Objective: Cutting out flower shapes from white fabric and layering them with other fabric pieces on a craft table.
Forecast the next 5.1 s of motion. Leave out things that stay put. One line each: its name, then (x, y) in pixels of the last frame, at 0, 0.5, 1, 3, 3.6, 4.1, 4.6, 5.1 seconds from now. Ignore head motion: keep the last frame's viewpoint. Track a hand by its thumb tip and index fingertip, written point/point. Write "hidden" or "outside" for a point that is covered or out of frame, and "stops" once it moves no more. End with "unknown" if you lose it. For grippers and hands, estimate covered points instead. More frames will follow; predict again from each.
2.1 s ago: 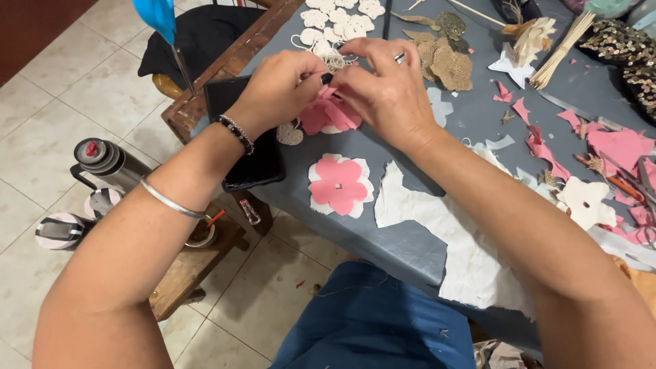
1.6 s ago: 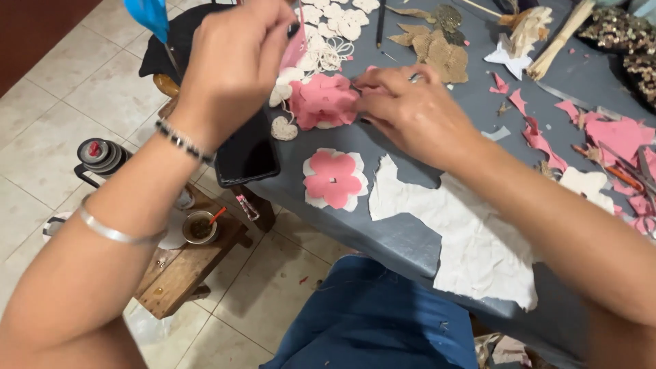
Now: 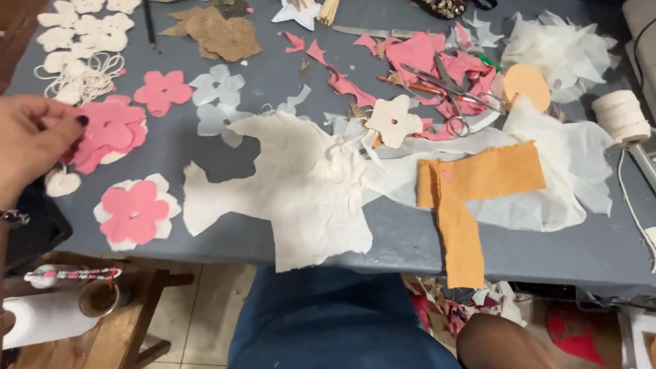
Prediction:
white fabric flower: (394, 121) (394, 121) (399, 117) (153, 205) stops
burlap flower: (230, 38) (230, 38) (230, 38) (212, 31) (230, 81) (378, 195) (410, 171) (416, 187)
left hand: (83, 116)/(84, 120) (61, 122)/(59, 99) (86, 266)/(78, 224) (254, 255)/(254, 210) (181, 267)/(178, 237) (342, 215)/(346, 189) (370, 187)/(366, 168) (384, 203)/(376, 193)

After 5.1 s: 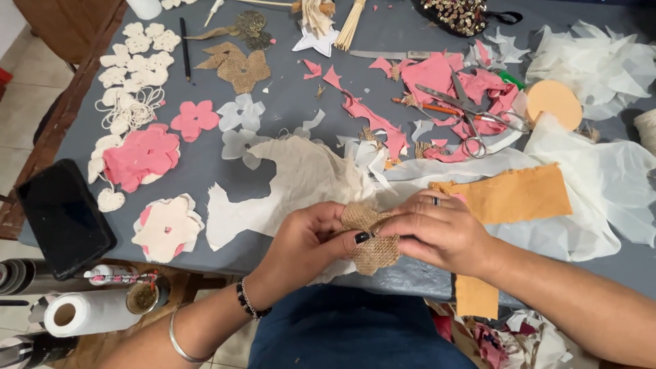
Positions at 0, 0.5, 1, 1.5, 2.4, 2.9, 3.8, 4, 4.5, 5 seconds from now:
burlap flower: (369, 238) (343, 113) (353, 112) stops
bundle of wooden skewers: (351, 24) (351, 24) outside (383, 18) (399, 149) (370, 65) (412, 35) hidden hidden hidden
single wooden skewer: hidden hidden hidden hidden hidden hidden hidden (403, 310) (363, 326) (358, 324)
left hand: (369, 237)/(364, 226) (330, 125)/(333, 106) (358, 35)/(358, 35) (333, 48)/(348, 31) (364, 162)/(360, 150) (336, 88)/(327, 95) (350, 204)/(411, 184) (352, 337)/(370, 295) (393, 332)/(407, 326) (381, 335)/(396, 325)
right hand: (392, 247)/(380, 234) (425, 177)/(434, 142) (433, 178)/(428, 172) (470, 127)/(468, 111) (435, 153)/(431, 139) outside/(642, 48) (507, 181)/(491, 185) (466, 299)/(466, 295) (431, 346)/(447, 343) (439, 350)/(441, 340)

